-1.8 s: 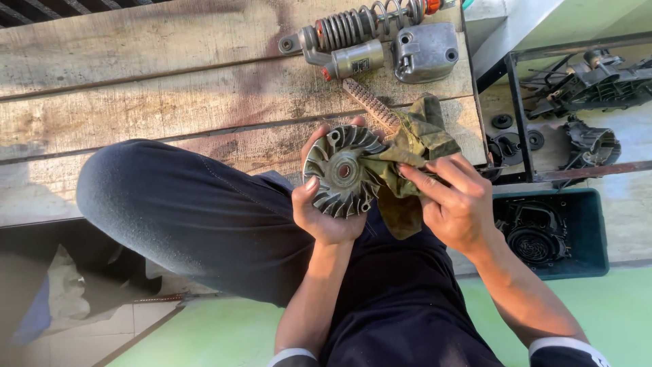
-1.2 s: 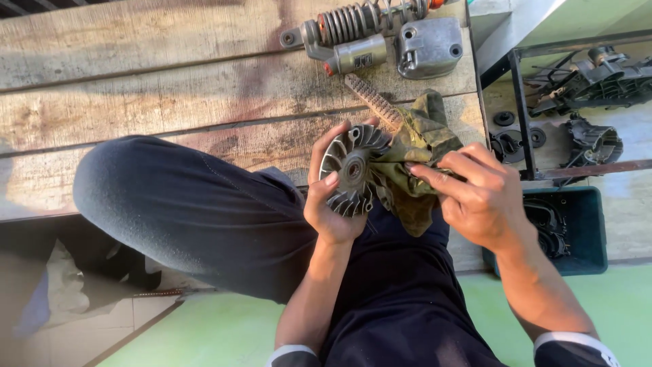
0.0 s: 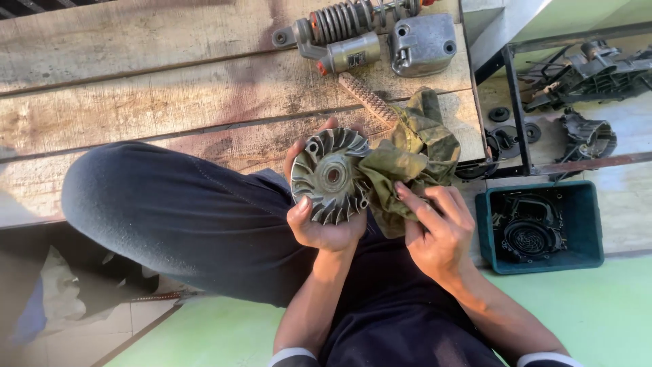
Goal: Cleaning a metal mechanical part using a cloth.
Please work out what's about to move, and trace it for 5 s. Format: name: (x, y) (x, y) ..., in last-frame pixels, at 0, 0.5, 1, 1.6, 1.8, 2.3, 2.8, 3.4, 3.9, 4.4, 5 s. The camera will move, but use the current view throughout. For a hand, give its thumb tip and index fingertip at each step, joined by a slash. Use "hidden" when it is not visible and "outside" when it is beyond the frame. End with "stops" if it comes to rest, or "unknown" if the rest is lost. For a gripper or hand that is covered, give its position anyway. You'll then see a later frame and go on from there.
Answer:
round finned metal pulley: (332, 176) (326, 179) (345, 183) (335, 181) (344, 185) (335, 187) (346, 185) (334, 178) (336, 181) (318, 188) (337, 183)
left hand: (318, 198)/(313, 137) (320, 212)/(312, 149) (330, 222)/(316, 157) (323, 215)/(310, 152) (334, 224)/(316, 161) (326, 229)/(312, 165) (324, 222)/(315, 154) (319, 218)/(310, 151) (317, 216)/(306, 150) (308, 232)/(296, 166) (326, 219)/(315, 154)
right hand: (410, 195)/(396, 191) (426, 197)/(416, 190) (416, 191)/(398, 183) (417, 195)/(404, 190) (417, 191)/(396, 182) (423, 189)/(413, 179) (415, 190)/(402, 183) (422, 214)/(415, 199) (411, 211)/(400, 196) (431, 196)/(416, 180) (402, 200)/(393, 195)

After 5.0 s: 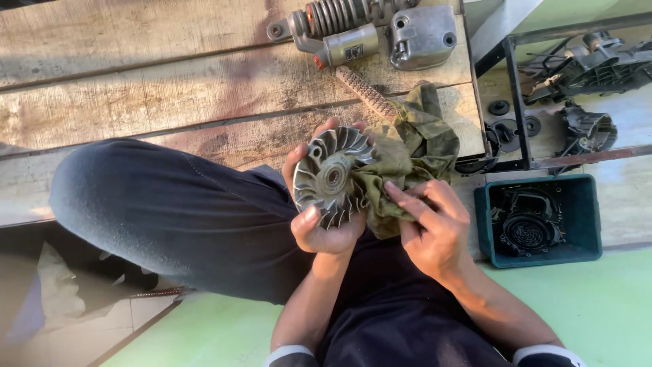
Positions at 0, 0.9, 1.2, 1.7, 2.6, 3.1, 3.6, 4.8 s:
round finned metal pulley: (332, 177) (320, 179) (321, 181) (332, 179) (336, 177) (332, 181) (315, 179) (327, 180)
left hand: (321, 215)/(309, 148) (307, 218)/(297, 149) (312, 217)/(302, 149) (305, 206)/(304, 142) (314, 211)/(309, 144) (308, 210)/(304, 141) (300, 209)/(296, 140) (308, 196)/(307, 130)
right hand: (398, 195)/(389, 190) (418, 197)/(403, 178) (419, 200)/(402, 183) (422, 216)/(404, 204) (422, 208)/(408, 196) (420, 213)/(403, 202) (431, 196)/(419, 180) (403, 213)/(391, 209)

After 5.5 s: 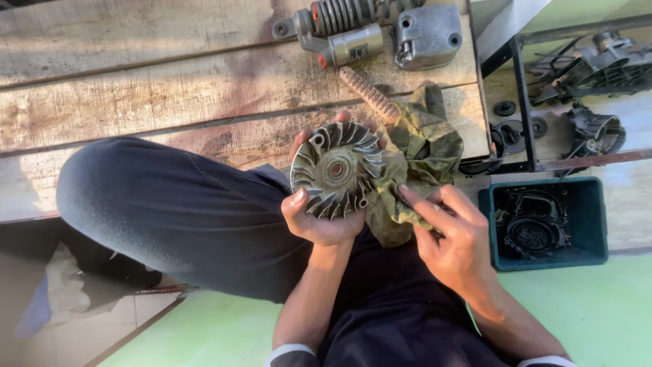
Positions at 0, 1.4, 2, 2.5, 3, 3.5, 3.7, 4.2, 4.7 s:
left hand: (313, 183)/(312, 121) (299, 191)/(301, 129) (301, 193)/(300, 129) (301, 198)/(297, 133) (309, 199)/(306, 134) (305, 192)/(310, 124) (303, 188)/(316, 119) (296, 178)/(311, 118) (302, 173)/(320, 117)
right hand: (411, 205)/(398, 196) (413, 211)/(400, 199) (401, 210)/(386, 197) (418, 214)/(403, 197) (400, 203)/(389, 186) (423, 200)/(409, 193) (416, 200)/(399, 200) (431, 234)/(408, 207) (429, 221)/(398, 199)

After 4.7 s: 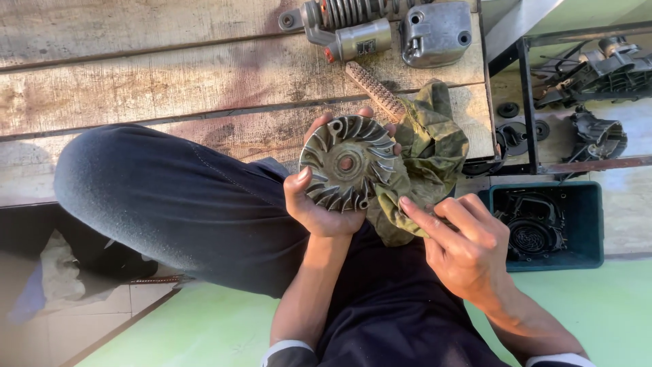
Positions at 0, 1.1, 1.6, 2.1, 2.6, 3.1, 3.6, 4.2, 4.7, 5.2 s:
round finned metal pulley: (346, 163) (344, 165) (337, 165) (328, 163) (345, 166) (336, 165) (336, 167) (330, 168) (323, 163) (329, 168)
olive green cloth: (424, 160) (421, 160) (417, 162) (413, 160) (420, 158) (415, 167) (412, 163) stops
flat metal blade: hidden (435, 208) (432, 203) (430, 197) (428, 192) hidden hidden hidden hidden hidden
left hand: (305, 172)/(324, 115) (306, 179)/(322, 117) (300, 181)/(304, 114) (308, 182)/(312, 118) (313, 187)/(307, 120) (314, 189)/(314, 121) (308, 194)/(309, 124) (317, 201)/(309, 135) (297, 187)/(286, 125) (306, 191)/(298, 129)
right hand: (431, 222)/(401, 200) (418, 214)/(393, 193) (422, 205)/(404, 201) (419, 202)/(400, 189) (403, 192)/(392, 189) (429, 192)/(424, 166) (416, 205)/(415, 201) (401, 202)/(393, 201) (417, 199)/(407, 202) (408, 193)/(400, 193)

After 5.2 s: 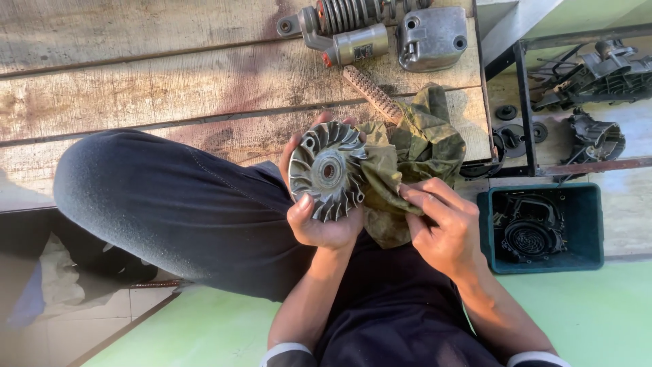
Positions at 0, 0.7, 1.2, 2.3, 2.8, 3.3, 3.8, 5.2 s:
round finned metal pulley: (328, 171) (332, 171) (330, 168) (335, 170) (342, 169) stops
left hand: (306, 194)/(298, 132) (312, 196)/(308, 133) (320, 197)/(313, 133) (320, 199)/(309, 133) (320, 197)/(319, 128) (331, 195)/(325, 129) (330, 189)/(323, 126) (340, 194)/(325, 130)
right hand: (408, 196)/(399, 196) (419, 195)/(412, 202) (437, 202)/(426, 203) (413, 208)/(394, 202) (417, 194)/(401, 189) (411, 203)/(398, 195) (409, 202)/(398, 194) (405, 196)/(391, 186)

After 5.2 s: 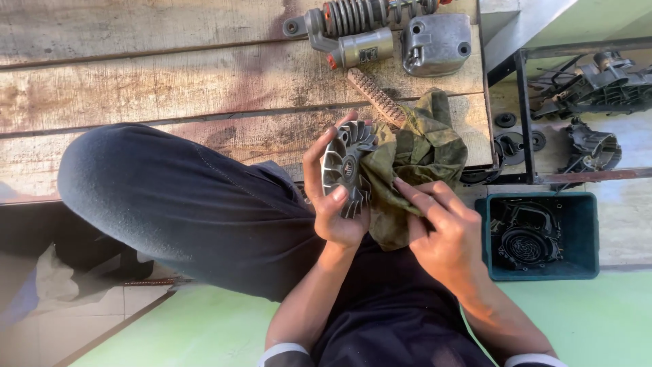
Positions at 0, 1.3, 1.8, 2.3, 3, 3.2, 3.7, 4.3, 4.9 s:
round finned metal pulley: (347, 168) (344, 172) (346, 169) (341, 168) (346, 173) (349, 172) (353, 174) (350, 173) (402, 202)
olive green cloth: (416, 164) (417, 166) (416, 162) (414, 162) (417, 165) (416, 166) (420, 163) (418, 165) (429, 153)
left hand: (346, 194)/(332, 130) (346, 203)/(328, 136) (350, 198)/(333, 134) (344, 192)/(326, 130) (344, 193)/(329, 133) (347, 194)/(331, 134) (357, 200)/(340, 136) (354, 198)/(337, 134) (389, 207)/(426, 157)
right hand: (410, 198)/(396, 188) (426, 209)/(410, 198) (415, 204)/(399, 196) (406, 198)/(392, 189) (441, 180)/(436, 174) (422, 195)/(410, 193) (430, 184)/(417, 176) (416, 196)/(412, 192) (473, 146)/(488, 136)

